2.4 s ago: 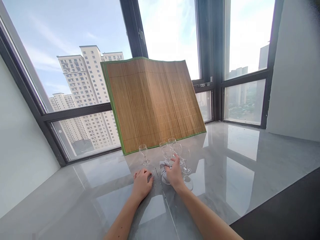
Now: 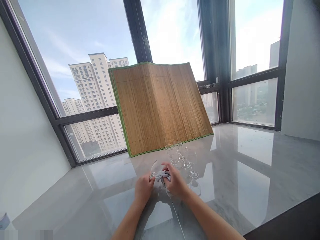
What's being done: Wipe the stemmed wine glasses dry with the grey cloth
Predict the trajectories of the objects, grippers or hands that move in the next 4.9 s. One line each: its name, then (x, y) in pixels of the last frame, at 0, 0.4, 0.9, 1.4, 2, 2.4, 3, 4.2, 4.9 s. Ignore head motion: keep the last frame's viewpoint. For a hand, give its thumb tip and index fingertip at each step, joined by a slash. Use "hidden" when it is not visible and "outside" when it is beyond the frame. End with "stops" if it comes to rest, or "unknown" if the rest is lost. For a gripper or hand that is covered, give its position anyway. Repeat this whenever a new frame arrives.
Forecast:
grey cloth: (162, 176) (165, 170) (163, 174) (165, 174) (210, 150) (203, 158) (204, 157) (206, 159) (208, 162)
clear stemmed wine glass: (156, 171) (160, 173) (158, 175) (159, 175) (158, 171) (164, 176) (176, 166) (175, 164) (177, 166)
left hand: (153, 177)/(154, 177) (149, 176)/(154, 178) (150, 175)/(154, 175) (151, 177)/(155, 175) (161, 176)/(159, 184) (171, 185)/(169, 187) (184, 180)/(182, 172) (180, 178)/(181, 171) (182, 180)/(180, 172)
right hand: (165, 176)/(161, 166) (169, 171)/(166, 161) (168, 176)/(164, 163) (166, 170)/(167, 159) (213, 151)/(216, 144) (208, 159)/(207, 151) (209, 160)/(207, 151) (211, 162)/(209, 153) (213, 163)/(213, 154)

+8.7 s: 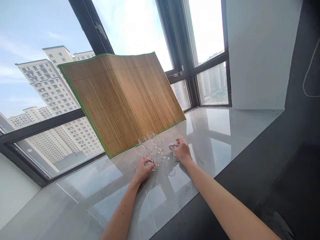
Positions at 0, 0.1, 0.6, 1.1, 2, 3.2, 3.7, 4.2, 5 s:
grey cloth: (174, 147) (173, 148) (174, 147) (174, 148) (174, 148) (172, 152) (160, 160) (139, 178) (145, 162)
clear stemmed wine glass: (147, 155) (147, 155) (143, 155) (120, 161) (114, 167) (113, 167) (135, 167) (127, 172) (114, 181)
clear stemmed wine glass: (141, 153) (141, 152) (139, 152) (117, 158) (115, 159) stops
left hand: (154, 164)/(154, 163) (153, 164)/(153, 163) (151, 164)/(153, 163) (129, 169)/(130, 162) (122, 173)/(122, 168) (128, 170)/(125, 180) (142, 171)/(143, 170) unknown
right hand: (177, 146)/(175, 141) (177, 146)/(175, 141) (177, 146)/(175, 142) (178, 146)/(175, 143) (178, 146)/(175, 143) (172, 151)/(169, 149) (160, 160)/(158, 158) (138, 174)/(135, 172) (147, 158)/(145, 154)

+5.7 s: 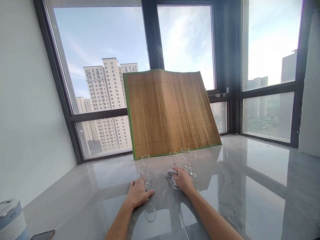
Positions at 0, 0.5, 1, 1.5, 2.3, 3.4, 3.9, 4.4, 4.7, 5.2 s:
grey cloth: (174, 178) (168, 179) (165, 180) (164, 178) (187, 177) (164, 183) (164, 185) (170, 187) (185, 175) (183, 171)
clear stemmed wine glass: (173, 161) (166, 161) (162, 162) (158, 161) stops
clear stemmed wine glass: (191, 165) (191, 165) (191, 165) (191, 165) (191, 163) (163, 165) (160, 167) stops
right hand: (176, 174)/(173, 169) (170, 175)/(165, 169) (167, 175)/(161, 169) (167, 176)/(161, 171) (191, 178)/(186, 168) (167, 180)/(160, 174) (167, 181)/(159, 176) (172, 181)/(163, 176) (189, 174)/(182, 167) (186, 170)/(183, 162)

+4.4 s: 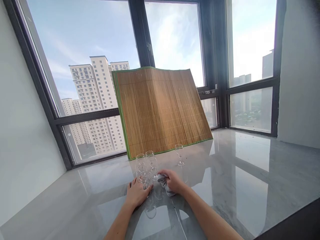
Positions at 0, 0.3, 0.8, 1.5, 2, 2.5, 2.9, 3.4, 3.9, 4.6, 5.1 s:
grey cloth: (165, 184) (179, 171) (178, 168) (172, 179) (171, 185) (167, 191) (174, 188) (178, 176) (174, 175) (178, 162) (182, 159)
clear stemmed wine glass: (179, 154) (179, 153) (179, 152) (167, 160) (162, 167) (156, 175) (158, 180) (158, 178) (155, 178) (154, 173) (160, 169)
left hand: (151, 184)/(145, 177) (151, 185)/(145, 177) (151, 185)/(145, 177) (150, 185)/(145, 178) (150, 185)/(146, 178) (150, 184)/(146, 179) (147, 196)/(137, 185) (163, 189)/(160, 195) (160, 184)/(155, 181) (159, 178)/(159, 176) (167, 176)/(166, 175)
right hand: (167, 178)/(158, 174) (183, 170)/(177, 163) (181, 166)/(177, 159) (175, 175)/(166, 169) (172, 181)/(161, 176) (167, 189)/(156, 186) (174, 184)/(166, 179) (179, 174)/(177, 170) (181, 179)/(174, 175) (181, 168)/(180, 149) (182, 167)/(187, 149)

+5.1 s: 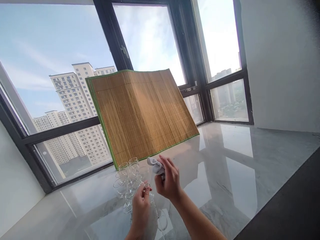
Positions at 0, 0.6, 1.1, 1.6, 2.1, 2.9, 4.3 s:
grey cloth: (157, 166) (155, 180) (164, 167) (162, 171) (159, 180) (156, 182) (161, 185)
clear stemmed wine glass: (145, 177) (147, 177) (156, 179) (156, 181) (157, 181) (155, 183) (150, 179)
left hand: (149, 186)/(150, 183) (146, 186)/(150, 196) (152, 191)/(153, 198) (151, 193)/(153, 197) (150, 194)/(152, 197) (149, 194)/(151, 197) (149, 187)/(151, 199)
right hand: (159, 174)/(159, 155) (156, 180)/(152, 163) (163, 170)/(162, 160) (162, 173)/(162, 157) (161, 174)/(159, 167) (158, 176)/(155, 171) (156, 179)/(156, 169)

